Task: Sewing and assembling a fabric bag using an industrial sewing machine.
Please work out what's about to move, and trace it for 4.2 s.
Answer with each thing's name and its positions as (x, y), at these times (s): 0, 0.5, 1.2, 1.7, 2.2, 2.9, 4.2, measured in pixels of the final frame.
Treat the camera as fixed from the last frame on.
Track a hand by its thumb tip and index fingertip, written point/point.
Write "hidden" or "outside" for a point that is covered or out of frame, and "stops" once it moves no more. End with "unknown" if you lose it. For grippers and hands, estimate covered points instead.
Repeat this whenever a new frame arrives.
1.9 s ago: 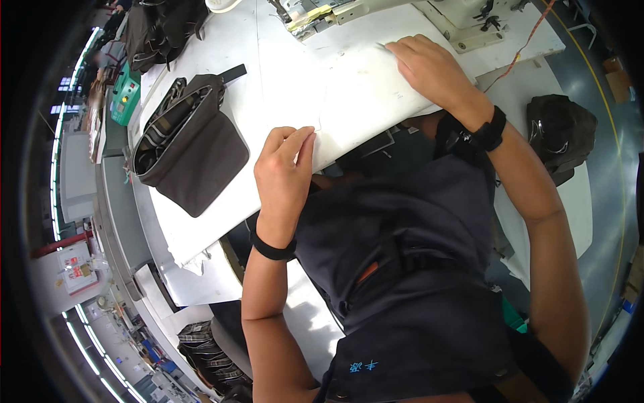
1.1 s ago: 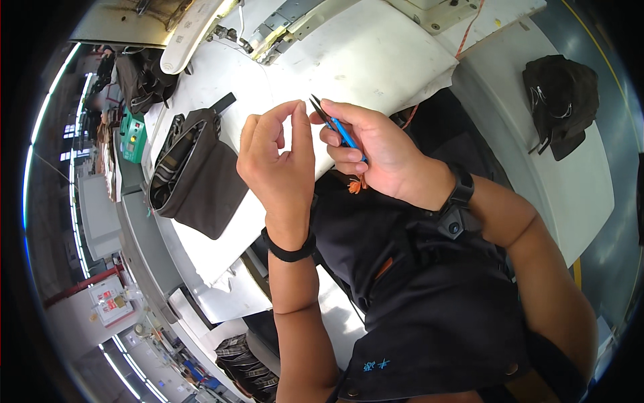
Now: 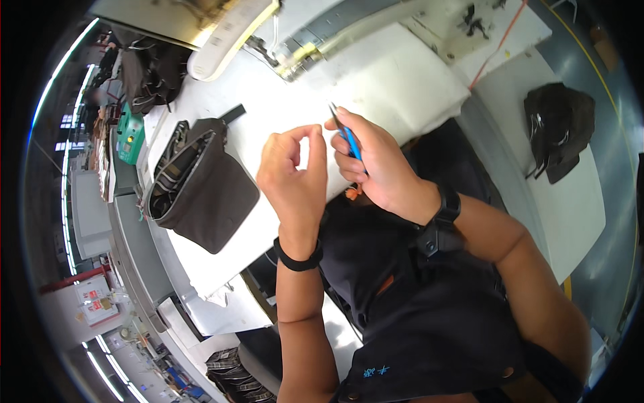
blue thread snips: (348, 137) (350, 108) (357, 110) (402, 191) (413, 85) (408, 65) (403, 69)
thin sewing thread: (292, 104) (292, 102) (293, 102) (287, 92) (292, 81) hidden (271, 104)
left hand: (316, 134)/(311, 134) (318, 128)/(313, 123) (323, 130)/(315, 124) (281, 115)/(276, 112) (265, 65)/(272, 61) (270, 57)/(277, 55) (254, 101)/(257, 96)
right hand: (344, 115)/(335, 134) (325, 109)/(334, 123) (327, 113)/(335, 124) (396, 207)/(403, 187) (402, 93)/(401, 77) (407, 74)/(400, 56) (405, 73)/(398, 59)

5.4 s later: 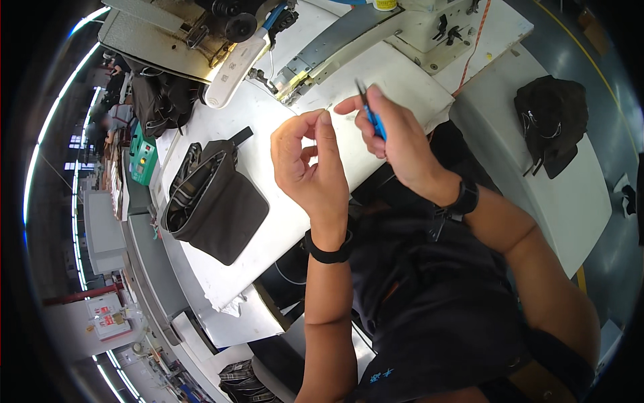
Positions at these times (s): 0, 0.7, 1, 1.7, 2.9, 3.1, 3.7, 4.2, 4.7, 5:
blue thread snips: (372, 116) (349, 134) (356, 127) (391, 78) (401, 80) (402, 80) (401, 79) (400, 78) (392, 78) (391, 78)
thin sewing thread: (327, 108) (298, 113) (296, 113) hidden hidden hidden hidden hidden (229, 158) (234, 167)
left hand: (324, 117)/(319, 113) (332, 120)/(326, 114) (325, 123)/(320, 117) (269, 86)/(274, 81) (274, 86)/(273, 83) (274, 86)/(273, 84) (276, 88)/(275, 86) (272, 89)/(270, 87) (221, 258)/(222, 251) (220, 292)/(219, 285)
right hand: (374, 87)/(341, 111) (348, 107)/(332, 123) (354, 105)/(345, 120) (388, 83)/(382, 69) stops

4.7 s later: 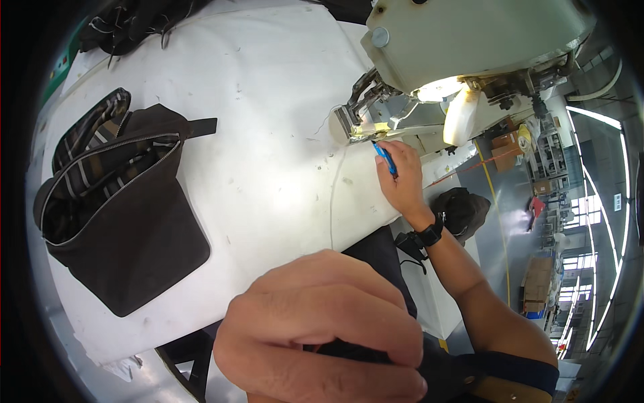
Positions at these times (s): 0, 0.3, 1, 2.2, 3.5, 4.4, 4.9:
thin sewing thread: (332, 196) (322, 214) (328, 224) hidden hidden hidden hidden
left hand: (419, 389)/(419, 380) outside outside (348, 111)/(346, 108) (353, 106)/(350, 104) (353, 108)/(349, 106) (353, 109)/(349, 109)

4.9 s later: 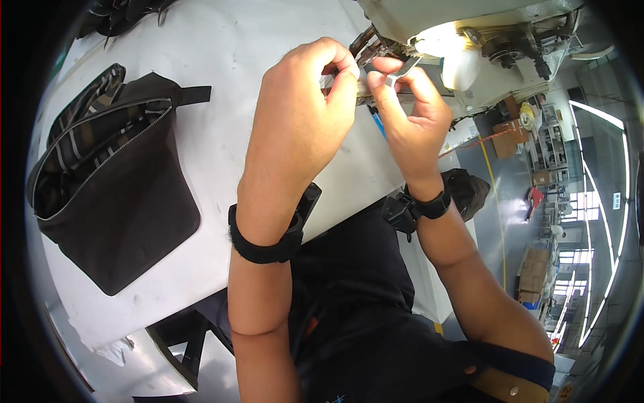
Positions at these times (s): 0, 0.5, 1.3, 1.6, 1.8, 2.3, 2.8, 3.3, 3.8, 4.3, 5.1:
thin sewing thread: hidden hidden hidden hidden hidden hidden hidden hidden hidden (365, 130) (386, 145)
left hand: (349, 70)/(345, 71) (348, 71)/(346, 69) (349, 70)/(345, 69) (347, 68)/(343, 68) (347, 67)/(344, 67) (345, 68)/(343, 68) (345, 68)/(342, 68) (345, 65)/(341, 68) (347, 66)/(343, 69) (308, 91)/(301, 86) (322, 69)/(314, 69)
right hand: (373, 79)/(377, 64) (368, 77)/(366, 68) (366, 79)/(367, 72) (367, 76)/(367, 70) (365, 76)/(370, 68) (360, 76)/(363, 68) (364, 75)/(362, 70) (364, 73)/(364, 68) (382, 82)/(391, 79) (388, 144)/(378, 146) (411, 187)/(397, 200)

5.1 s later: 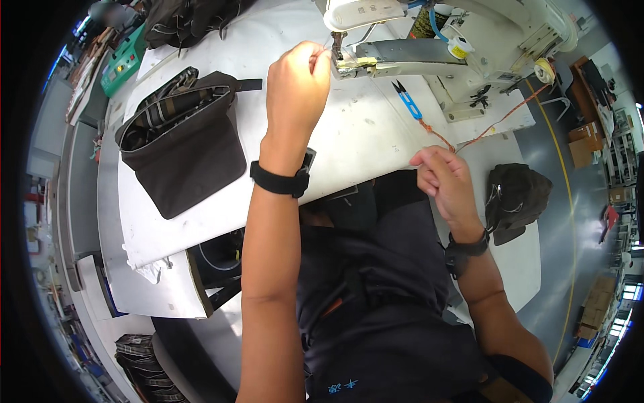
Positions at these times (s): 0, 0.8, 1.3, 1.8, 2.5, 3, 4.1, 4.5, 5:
thin sewing thread: (390, 109) (336, 95) (330, 68) (302, 67) (264, 76) (280, 74) (300, 59) (307, 63) (308, 60)
left hand: (325, 55)/(323, 57) (343, 110)/(342, 104) (303, 83)/(301, 79) (260, 102)/(258, 96) (227, 109)/(220, 107) (254, 68)/(247, 72) (281, 53)/(276, 48) (284, 57)/(282, 57) (288, 62)/(284, 65)
right hand: (425, 151)/(413, 164) (354, 230)/(356, 231) (400, 69)/(401, 61) unknown

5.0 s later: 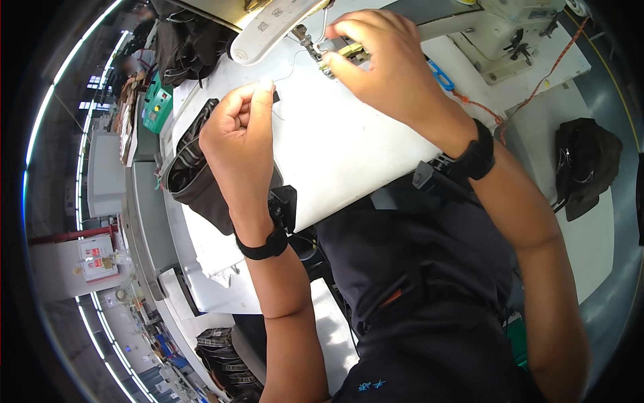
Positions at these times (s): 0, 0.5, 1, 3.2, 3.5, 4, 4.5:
thin sewing thread: (290, 73) (312, 76) (317, 76) (326, 94) (326, 94) hidden hidden
dark zippered bag with plaid lining: (199, 176) (199, 176) (199, 176) (199, 176) (208, 189) (247, 209) (253, 207)
left hand: (266, 86)/(268, 88) (289, 92)/(283, 88) (309, 71)/(320, 72) (174, 188)/(161, 181) (177, 168)/(174, 166) (247, 162)/(231, 179) (251, 206)/(241, 186)
right hand: (339, 51)/(342, 48) (334, 71)/(335, 68) (333, 83)/(328, 78) unknown

